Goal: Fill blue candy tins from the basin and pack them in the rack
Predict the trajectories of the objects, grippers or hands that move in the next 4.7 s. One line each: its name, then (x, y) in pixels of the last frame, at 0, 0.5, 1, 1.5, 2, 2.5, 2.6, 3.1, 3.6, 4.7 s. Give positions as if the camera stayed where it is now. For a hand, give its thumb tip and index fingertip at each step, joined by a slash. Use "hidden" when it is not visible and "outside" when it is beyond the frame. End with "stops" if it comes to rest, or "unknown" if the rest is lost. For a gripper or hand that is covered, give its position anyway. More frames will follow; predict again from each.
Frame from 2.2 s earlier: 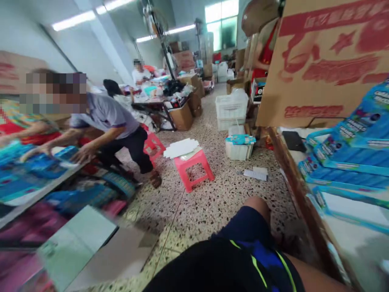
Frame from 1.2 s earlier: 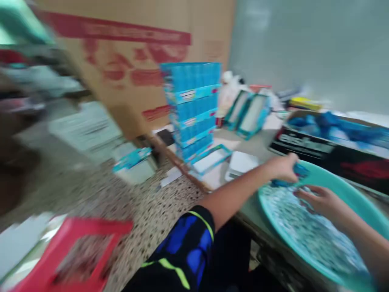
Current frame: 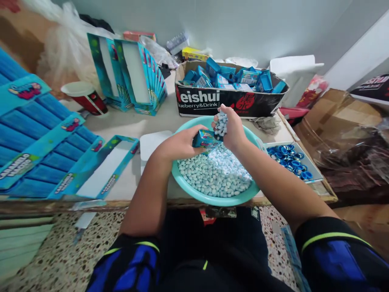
blue candy tin: (205, 140) (206, 139) (206, 139) (205, 135) (198, 130) (194, 128) (194, 129) (195, 130) (192, 131) (195, 128)
left hand: (208, 152)/(211, 134) (209, 148)/(209, 134) (210, 148)/(207, 136) (209, 141)/(206, 126) (203, 137)/(200, 122) (201, 133)/(197, 121) (200, 133)/(196, 120) (200, 133)/(196, 122) (197, 136)/(192, 124) (197, 133)/(188, 118)
right hand: (223, 97)/(219, 111) (227, 96)/(221, 112) (224, 98)/(216, 110) (222, 98)/(217, 116) (196, 136)/(187, 120) (204, 126)/(197, 124) (205, 125)/(196, 121) (208, 123)/(205, 106) (205, 124)/(198, 110) (205, 149)/(208, 137)

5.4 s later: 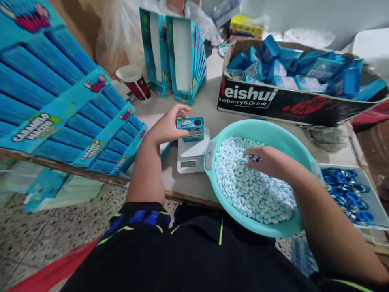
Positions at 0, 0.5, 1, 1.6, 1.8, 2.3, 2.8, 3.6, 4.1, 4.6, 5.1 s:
blue candy tin: (192, 129) (192, 129) (193, 127) (192, 127) (193, 127) (192, 127) (190, 122) (176, 105) (177, 103) (173, 107) (189, 124)
left hand: (191, 136)/(188, 113) (194, 137)/(195, 120) (190, 134)/(194, 119) (189, 134)/(190, 121) (188, 135)/(191, 121) (189, 135)/(191, 123) (190, 129)/(190, 112) (186, 115)/(174, 92) (180, 109)/(172, 94) (184, 110)/(163, 90) (193, 118)/(182, 116)
right hand: (245, 164)/(242, 160) (235, 161)/(227, 153) (200, 186)/(198, 189) (205, 191)/(207, 190) (204, 191)/(204, 186) (201, 189)/(199, 184) (188, 197)/(188, 197) (231, 169)/(232, 170) (243, 160)/(241, 164) (241, 155)/(238, 160) (238, 157)/(224, 155)

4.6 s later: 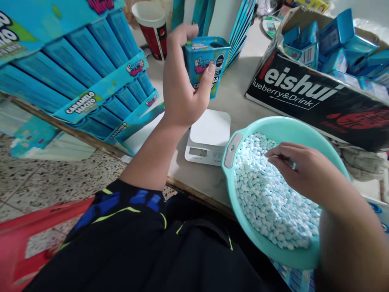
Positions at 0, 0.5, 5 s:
blue candy tin: (206, 67) (215, 101) (215, 133)
left hand: (222, 75)/(200, 33) (224, 94)/(209, 87) (255, 168)/(275, 176)
right hand: (271, 158)/(264, 162) (265, 158)/(246, 151) (244, 149)/(232, 146)

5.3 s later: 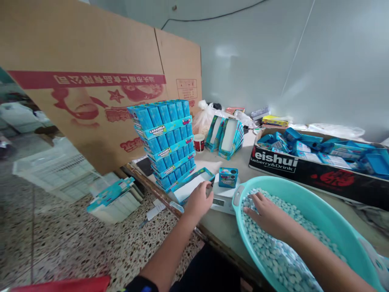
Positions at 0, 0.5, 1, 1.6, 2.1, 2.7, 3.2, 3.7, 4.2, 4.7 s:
left hand: (210, 191)/(211, 184) (226, 195)/(215, 179) unknown
right hand: (245, 207)/(246, 201) (246, 209)/(245, 199) (246, 211)/(245, 199) (248, 211)/(247, 198) (250, 214)/(248, 204) (252, 216)/(251, 213) (252, 214)/(252, 213) (255, 216)/(256, 217) (261, 214)/(256, 215) (257, 218)/(259, 221)

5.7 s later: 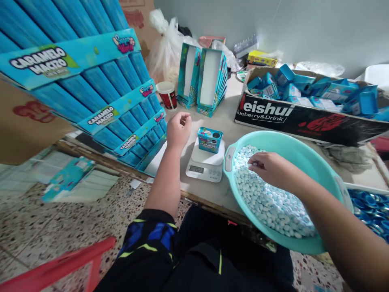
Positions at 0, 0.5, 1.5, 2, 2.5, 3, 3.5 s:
blue candy tin: (210, 140) (210, 140) (210, 140) (210, 140) (210, 142) (177, 123) (175, 129)
left hand: (188, 118)/(190, 117) (191, 120)/(191, 119) (184, 120)/(184, 121) (184, 118)/(183, 117) (221, 139)/(206, 121) (188, 124)/(174, 107) (184, 134)/(174, 123)
right hand: (250, 166)/(249, 171) (231, 134)/(231, 136) unknown

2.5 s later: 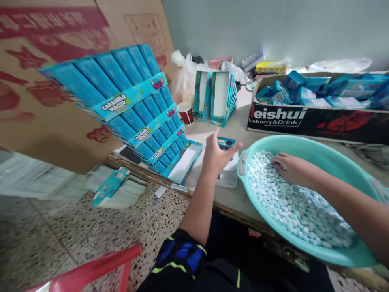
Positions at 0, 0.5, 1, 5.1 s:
blue candy tin: (225, 148) (195, 134) (194, 140) (192, 137)
left hand: (235, 145)/(221, 130) (205, 134)/(193, 122) (202, 143)/(193, 135) (304, 139)/(284, 116)
right hand: (276, 167)/(270, 169) (275, 168)/(271, 170) (277, 158)/(274, 164) unknown

